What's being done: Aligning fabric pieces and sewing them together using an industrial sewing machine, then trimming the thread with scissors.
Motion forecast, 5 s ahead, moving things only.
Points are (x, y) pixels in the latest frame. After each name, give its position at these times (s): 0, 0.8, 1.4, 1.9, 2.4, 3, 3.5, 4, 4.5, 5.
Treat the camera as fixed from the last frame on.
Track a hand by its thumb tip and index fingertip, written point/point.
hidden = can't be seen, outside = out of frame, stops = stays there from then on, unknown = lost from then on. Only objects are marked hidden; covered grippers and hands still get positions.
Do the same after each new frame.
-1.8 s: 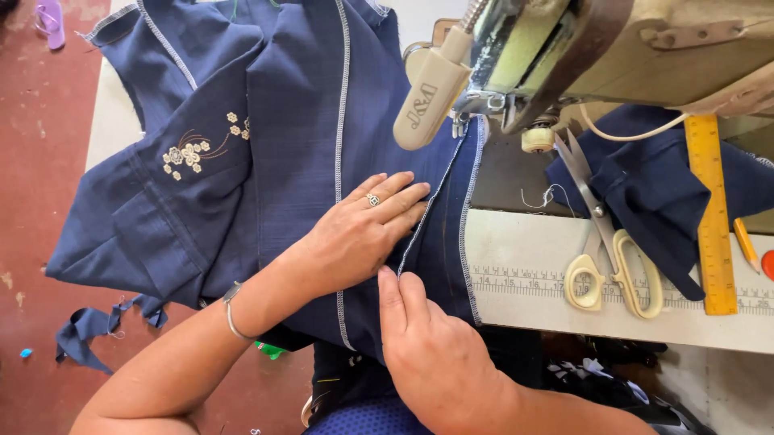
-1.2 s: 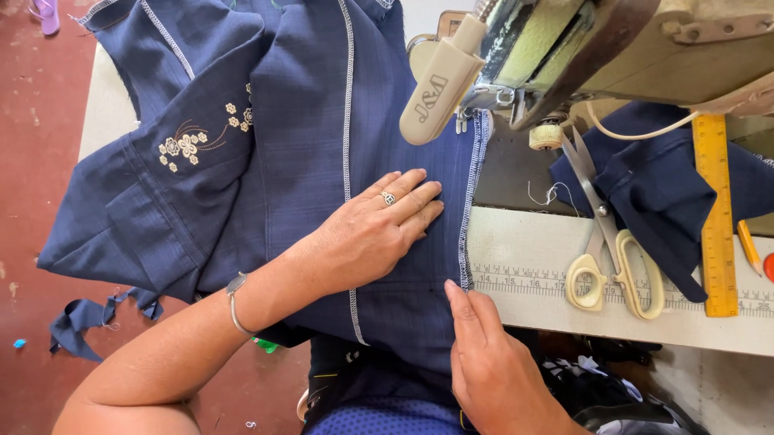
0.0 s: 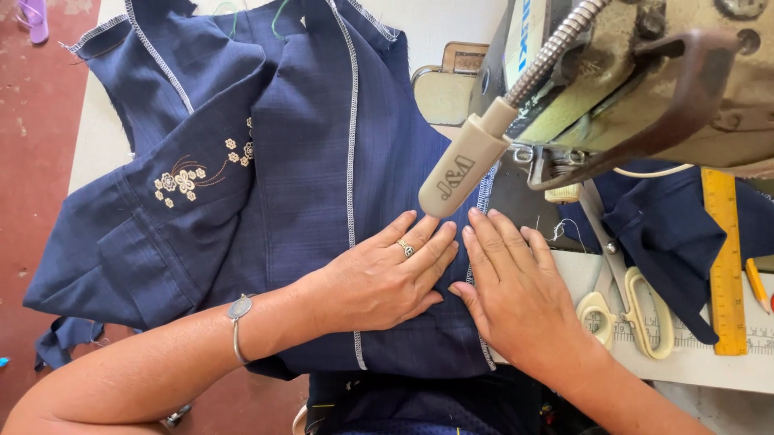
navy embroidered garment: (296, 193) (306, 170) (303, 172) (303, 198) (297, 198) (298, 199) (299, 198) (299, 194) stops
left hand: (446, 297)/(456, 243) (447, 260)/(450, 215) (446, 247)/(459, 201) (436, 267)/(447, 240) (410, 294)/(421, 271) (431, 294)/(448, 277) (425, 291)/(446, 275) (430, 292)/(452, 275) (430, 296)/(455, 277) (438, 300)/(456, 278)
right hand: (454, 284)/(468, 230) (462, 254)/(473, 200) (465, 242)/(472, 187) (491, 320)/(503, 280) (490, 318)/(497, 283) (444, 360)/(456, 307) (443, 379)/(436, 343) (483, 372)/(487, 334) (485, 371)/(487, 332) (472, 317)/(468, 283)

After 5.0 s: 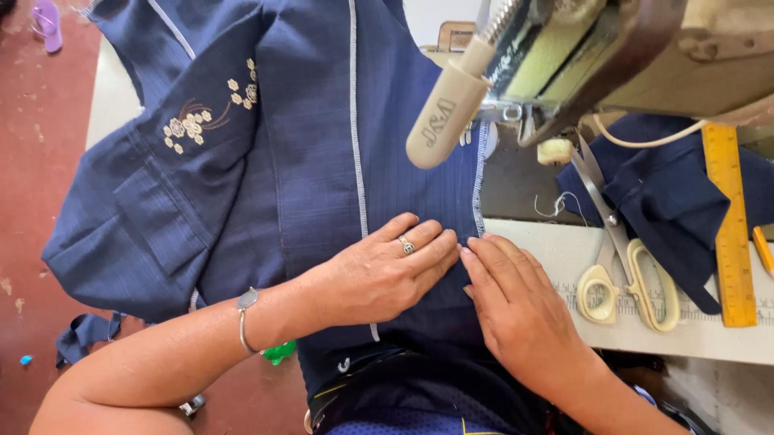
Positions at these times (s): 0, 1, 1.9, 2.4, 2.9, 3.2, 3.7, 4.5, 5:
navy embroidered garment: (300, 163) (312, 176) (325, 174) (328, 186) (328, 188) (330, 190) (333, 193) (333, 179) (321, 166)
left hand: (438, 268)/(456, 247) (427, 243)/(422, 260) (460, 319)/(449, 289) (454, 301)/(452, 308) (458, 319)/(460, 316) (461, 318)/(460, 321) (479, 334)/(457, 337) (479, 348)/(471, 340) (480, 370)/(479, 351)
right hand: (474, 286)/(469, 252) (465, 293)/(473, 268) (470, 214)/(471, 170) (487, 336)/(496, 295) (510, 325)/(500, 314) (515, 324)/(505, 315) (520, 334)/(506, 322) (527, 345)/(501, 324) (486, 305)/(485, 278)

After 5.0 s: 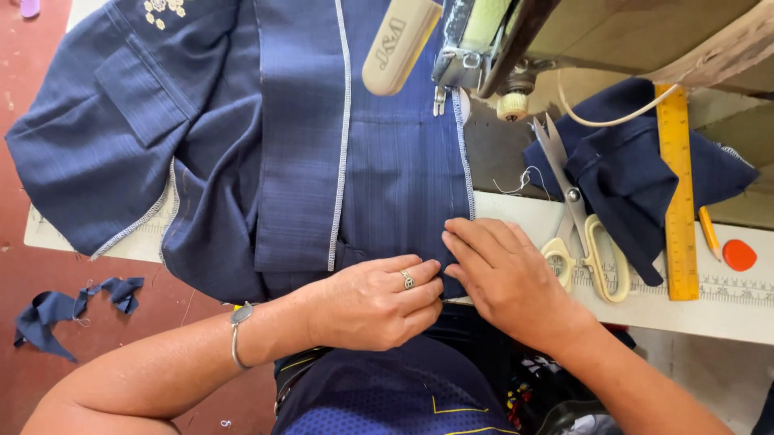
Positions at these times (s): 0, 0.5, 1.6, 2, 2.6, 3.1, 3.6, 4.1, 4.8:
navy embroidered garment: (290, 115) (292, 114) (289, 109) (292, 99) (287, 77) (287, 47) (285, 27) (276, 46) (277, 52)
left hand: (435, 317)/(436, 305) (436, 224)/(440, 196) (431, 229)/(436, 178) (418, 223)/(432, 171) (406, 192)/(418, 150) (411, 154)/(427, 110) (411, 141)/(425, 89) (401, 185)/(416, 179) (407, 203)/(414, 187)
right hand: (447, 264)/(447, 238) (443, 272)/(445, 246) (445, 271)/(442, 242) (430, 266)/(430, 234) (411, 233)/(418, 202) (415, 199)/(427, 184) (414, 185)/(421, 159) (426, 185)/(431, 161) (427, 192)/(426, 180)

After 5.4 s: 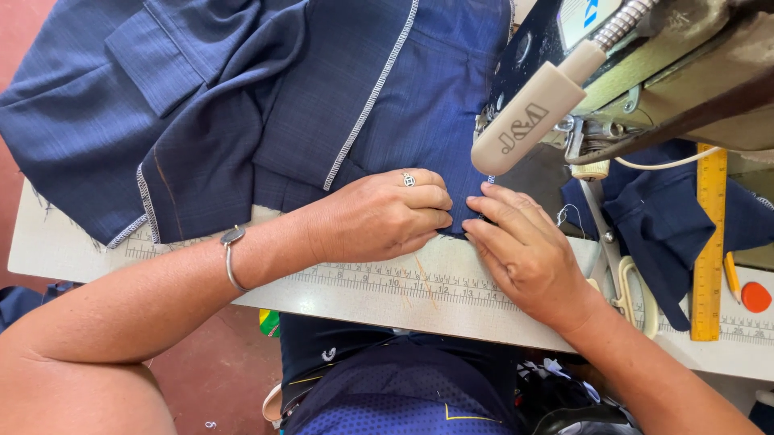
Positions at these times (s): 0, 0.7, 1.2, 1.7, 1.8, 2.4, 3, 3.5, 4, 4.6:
navy embroidered garment: (308, 73) (309, 65) (311, 57) (312, 50) (312, 44) (310, 29) (295, 19) (294, 17) (293, 13) (269, 29)
left hand: (445, 234)/(450, 222) (436, 233)/(451, 225) (444, 214)/(455, 208) (443, 188)/(453, 186) (444, 178)/(454, 177) (451, 153)/(457, 148) (448, 136)/(469, 134) (445, 132)/(468, 128) (454, 126)/(471, 120) (437, 116)/(440, 99)
right hand: (470, 232)/(465, 224) (469, 247)/(464, 232) (482, 231)/(473, 219) (473, 208)/(476, 194) (479, 203)/(480, 189) (487, 178)/(490, 163) (765, 250)/(721, 287) (765, 262)/outside (754, 262)/outside (595, 310)/(626, 255)

